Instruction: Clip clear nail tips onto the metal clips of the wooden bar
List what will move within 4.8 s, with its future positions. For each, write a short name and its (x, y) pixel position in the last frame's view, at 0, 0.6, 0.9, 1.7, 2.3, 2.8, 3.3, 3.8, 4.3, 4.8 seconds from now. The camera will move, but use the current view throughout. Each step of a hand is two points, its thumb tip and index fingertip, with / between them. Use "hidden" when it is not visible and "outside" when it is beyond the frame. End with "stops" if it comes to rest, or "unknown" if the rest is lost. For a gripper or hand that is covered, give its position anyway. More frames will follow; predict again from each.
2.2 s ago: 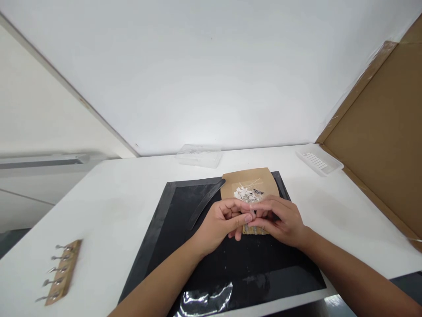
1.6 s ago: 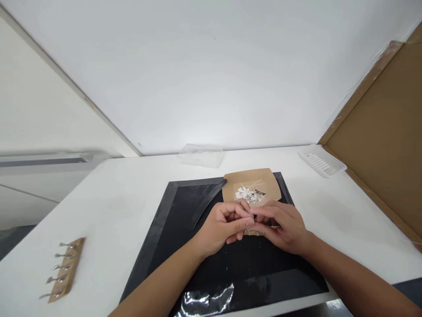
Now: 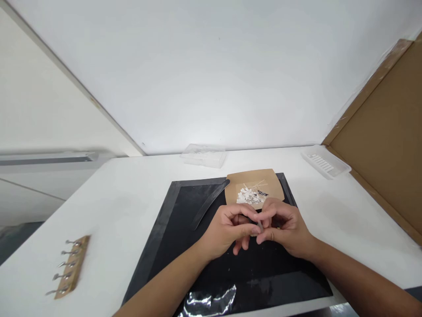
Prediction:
clear nail tip: (260, 225) (261, 224) (262, 225) (260, 222) (259, 216) (257, 218) (255, 219) (252, 221) (251, 219) hidden
left hand: (262, 230)/(257, 222) (263, 225)/(257, 222) (263, 227)/(255, 225) (262, 224)/(253, 223) (256, 214)/(253, 216) (260, 236)/(271, 233) (258, 238)/(262, 239) (252, 240)/(259, 239) (254, 240)/(265, 237) (254, 228)/(260, 228)
right hand: (256, 240)/(255, 221) (257, 240)/(256, 219) (257, 245)/(256, 220) (256, 241)/(254, 218) (261, 232)/(258, 215) (267, 248)/(269, 231) (259, 253)/(259, 233) (255, 249)/(255, 221) (260, 251)/(257, 228) (274, 232)/(276, 219)

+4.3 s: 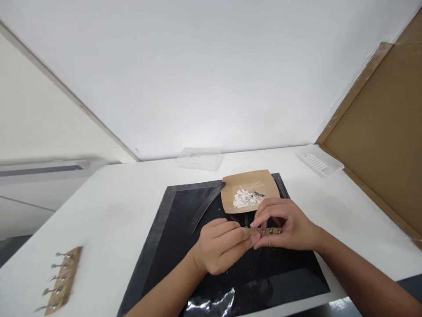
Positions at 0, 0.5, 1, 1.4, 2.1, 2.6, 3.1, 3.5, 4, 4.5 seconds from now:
left hand: (250, 242)/(260, 239) (250, 230)/(255, 229) (250, 231)/(259, 230) (249, 231)/(258, 229) (259, 240)/(259, 231) (263, 255)/(258, 233) (263, 260)/(256, 233) (263, 258)/(254, 234) (262, 252)/(254, 233) (257, 241)/(251, 231)
right hand: (255, 253)/(253, 230) (270, 233)/(271, 220) (268, 235)/(273, 224) (268, 235)/(273, 226) (268, 236)/(272, 223) (268, 236)/(272, 233) (270, 238)/(272, 235) (271, 235)/(276, 237) (271, 233)/(275, 236) (273, 235)/(275, 225)

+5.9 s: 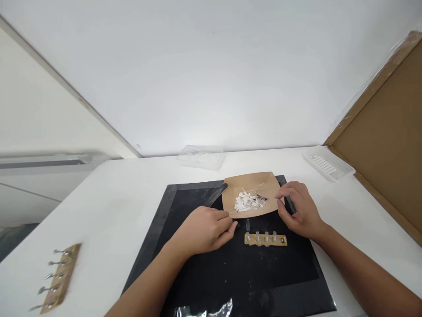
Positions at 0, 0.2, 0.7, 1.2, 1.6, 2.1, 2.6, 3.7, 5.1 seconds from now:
left hand: (235, 222)/(222, 233) (235, 225)/(223, 232) (235, 228)/(226, 233) (234, 229)/(227, 236) (237, 227)/(228, 236) (229, 223)/(221, 236) (227, 220)/(213, 237) (249, 223)/(247, 246) (255, 238)/(262, 236)
right hand: (280, 201)/(277, 199) (279, 203)/(276, 203) (280, 203)/(275, 206) (278, 206)/(274, 209) (278, 206)/(274, 209) (278, 206)/(274, 209) (279, 209)/(273, 211) (255, 232)/(256, 230) (255, 238)/(255, 229)

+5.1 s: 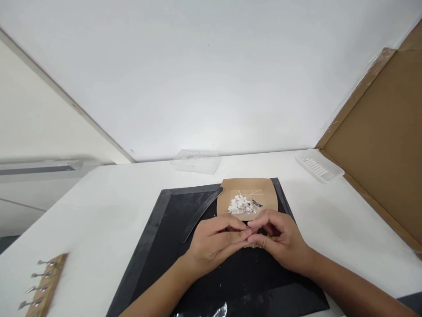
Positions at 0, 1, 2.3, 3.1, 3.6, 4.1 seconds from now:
black nail file: (201, 212) (210, 198) (223, 190) (232, 200) (237, 206) (237, 202)
clear nail tip: (249, 232) (268, 203) (262, 204) (266, 200) (252, 193) (249, 191)
left hand: (249, 239)/(255, 237) (202, 201)/(208, 194) (217, 201)/(218, 201) (230, 204)/(230, 205) (236, 209)/(239, 205) (236, 208)/(241, 204)
right hand: (248, 239)/(249, 230) (269, 202)/(269, 205) (266, 205)/(267, 209) (269, 201)/(271, 208) (253, 193)/(255, 199) (251, 191)/(253, 198)

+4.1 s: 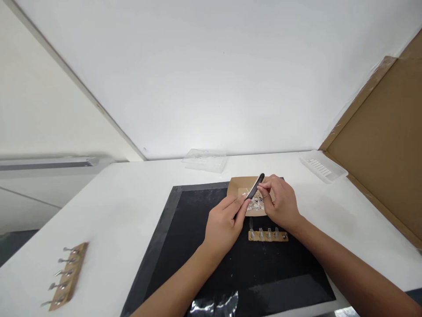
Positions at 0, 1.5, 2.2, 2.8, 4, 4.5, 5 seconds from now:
clear nail tip: (258, 187) (249, 195) (249, 193) (259, 186) (263, 184) (264, 184) (259, 183)
right hand: (261, 187)/(262, 193) (252, 190)/(256, 197) (252, 189)/(257, 198) (263, 186)/(264, 192) (266, 185)/(265, 189) (266, 186)/(266, 191) (261, 185)/(263, 192)

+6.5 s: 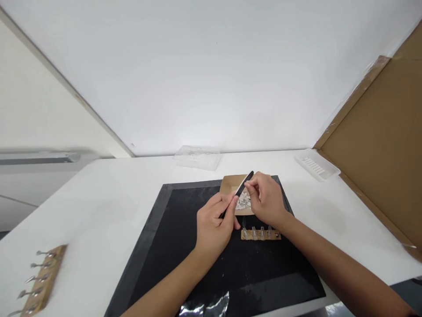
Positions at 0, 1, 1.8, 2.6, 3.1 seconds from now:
clear nail tip: (246, 183) (245, 184) (239, 195) (250, 183) (259, 180)
left hand: (237, 198)/(241, 221) (238, 198)/(243, 216) (237, 200)/(240, 222) (238, 201)/(247, 208) (231, 196)/(236, 192)
right hand: (246, 186)/(251, 194) (247, 185)/(251, 193) (245, 189)/(249, 197) (254, 180)/(257, 187) (261, 182)/(263, 190)

